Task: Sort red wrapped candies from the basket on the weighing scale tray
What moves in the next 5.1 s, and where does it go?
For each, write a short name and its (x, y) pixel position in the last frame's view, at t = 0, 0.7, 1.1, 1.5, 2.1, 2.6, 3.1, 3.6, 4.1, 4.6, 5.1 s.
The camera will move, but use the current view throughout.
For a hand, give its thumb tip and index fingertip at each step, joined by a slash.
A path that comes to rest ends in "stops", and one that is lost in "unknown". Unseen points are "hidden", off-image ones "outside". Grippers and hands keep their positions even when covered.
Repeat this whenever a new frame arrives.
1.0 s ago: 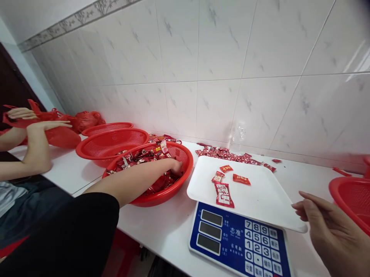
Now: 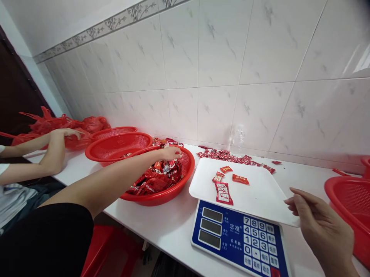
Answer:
red candy packet with white label: (223, 193) (223, 193) (223, 193) (223, 193) (223, 193) (223, 193) (223, 193) (245, 188) (248, 179) (224, 173) (225, 179)
small bunch of red candies: (175, 156) (217, 173) (225, 175) (235, 178) (225, 174) (225, 174) (225, 174) hidden hidden hidden hidden
left hand: (182, 158)/(179, 159) (226, 167)/(221, 158) (251, 190)/(245, 174) (249, 171)/(243, 164) (185, 175)/(186, 170) (182, 170)/(185, 168) (200, 153)/(201, 150) (254, 204)/(252, 175) (254, 183)/(251, 180) (226, 172)/(229, 170) (230, 186)/(233, 178)
right hand: (295, 197)/(293, 189) (296, 194)/(291, 186) (296, 194)/(291, 187) (295, 194)/(291, 186) (294, 195)/(291, 188) (295, 196)/(292, 187) (296, 195)/(292, 187) (292, 194)/(288, 186) stops

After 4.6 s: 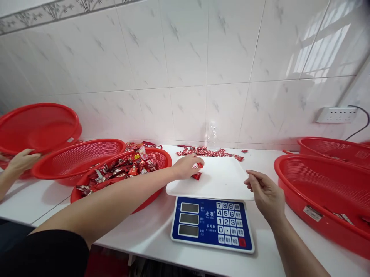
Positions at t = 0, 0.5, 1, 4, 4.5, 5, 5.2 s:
left hand: (200, 169)/(203, 167) (204, 181)/(207, 174) (200, 169)/(203, 165) (54, 169)/(57, 167) (153, 188)/(162, 177) (160, 189)/(165, 185) (153, 174)/(159, 170)

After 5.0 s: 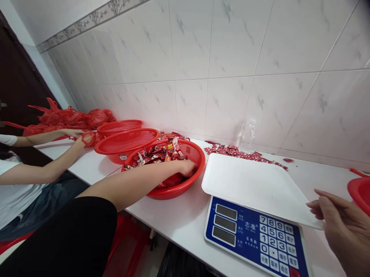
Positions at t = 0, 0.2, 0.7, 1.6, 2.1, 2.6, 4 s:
handful of dark red candies: hidden hidden hidden (220, 164) (253, 186) stops
left hand: (191, 179)/(196, 176) (185, 162)/(190, 160) (191, 181)/(196, 171) (225, 158)/(220, 153) (208, 152)/(207, 149) (192, 178)/(196, 171) (222, 153)/(221, 144)
right hand: (316, 197)/(316, 191) (318, 198)/(317, 192) (315, 198)/(313, 190) (317, 196)/(313, 188) (318, 197)/(314, 188) (316, 195)/(312, 188) (283, 201)/(274, 187)

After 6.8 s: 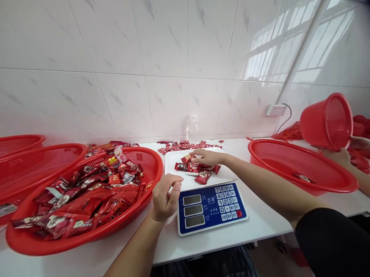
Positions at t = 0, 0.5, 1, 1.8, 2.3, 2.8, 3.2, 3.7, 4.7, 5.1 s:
handful of dark red candies: (202, 169) (200, 167) (205, 149) (201, 153) (196, 168) (202, 153) (261, 133) hidden hidden hidden
left hand: (177, 185)/(183, 182) (178, 184)/(184, 183) (177, 183)/(183, 182) (177, 183)/(183, 182) (178, 183)/(184, 183) (178, 183)/(183, 183) (177, 182)/(183, 182) (178, 183)/(183, 182) (173, 207)/(171, 188) (166, 209)/(164, 189)
right hand: (191, 163)/(187, 158) (195, 171)/(197, 165) (199, 146)/(204, 149) (195, 152)/(202, 154) (190, 167)/(197, 163) (197, 153)/(204, 150) (255, 131)/(263, 132) (253, 144)/(261, 146) (152, 188)/(142, 183) (134, 195)/(137, 190)

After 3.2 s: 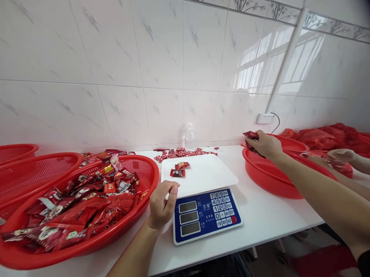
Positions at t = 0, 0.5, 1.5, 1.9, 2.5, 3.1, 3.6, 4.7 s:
left hand: (174, 189)/(179, 189) (174, 189)/(180, 189) (169, 213)/(168, 194) (162, 215)/(161, 195) (167, 207)/(169, 195) (164, 206)/(168, 197) (166, 203)/(171, 195) (168, 191)/(174, 188)
right hand: (247, 138)/(254, 139) (246, 151)/(253, 153) (149, 196)/(139, 191) (131, 204)/(134, 199) (127, 208)/(129, 198) (139, 208)/(138, 201) (127, 193)/(129, 187) (197, 161)/(196, 158)

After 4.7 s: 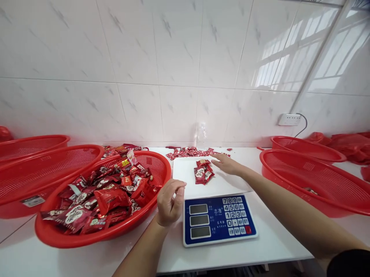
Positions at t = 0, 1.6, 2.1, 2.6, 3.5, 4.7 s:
yellow and silver snack packet: hidden hidden (147, 163) (188, 159) (192, 161) (250, 168)
left hand: (180, 191)/(186, 188) (160, 197)/(162, 192) (144, 166)/(150, 165) (185, 155)/(185, 152) (190, 153)/(193, 152) (202, 159)/(205, 155)

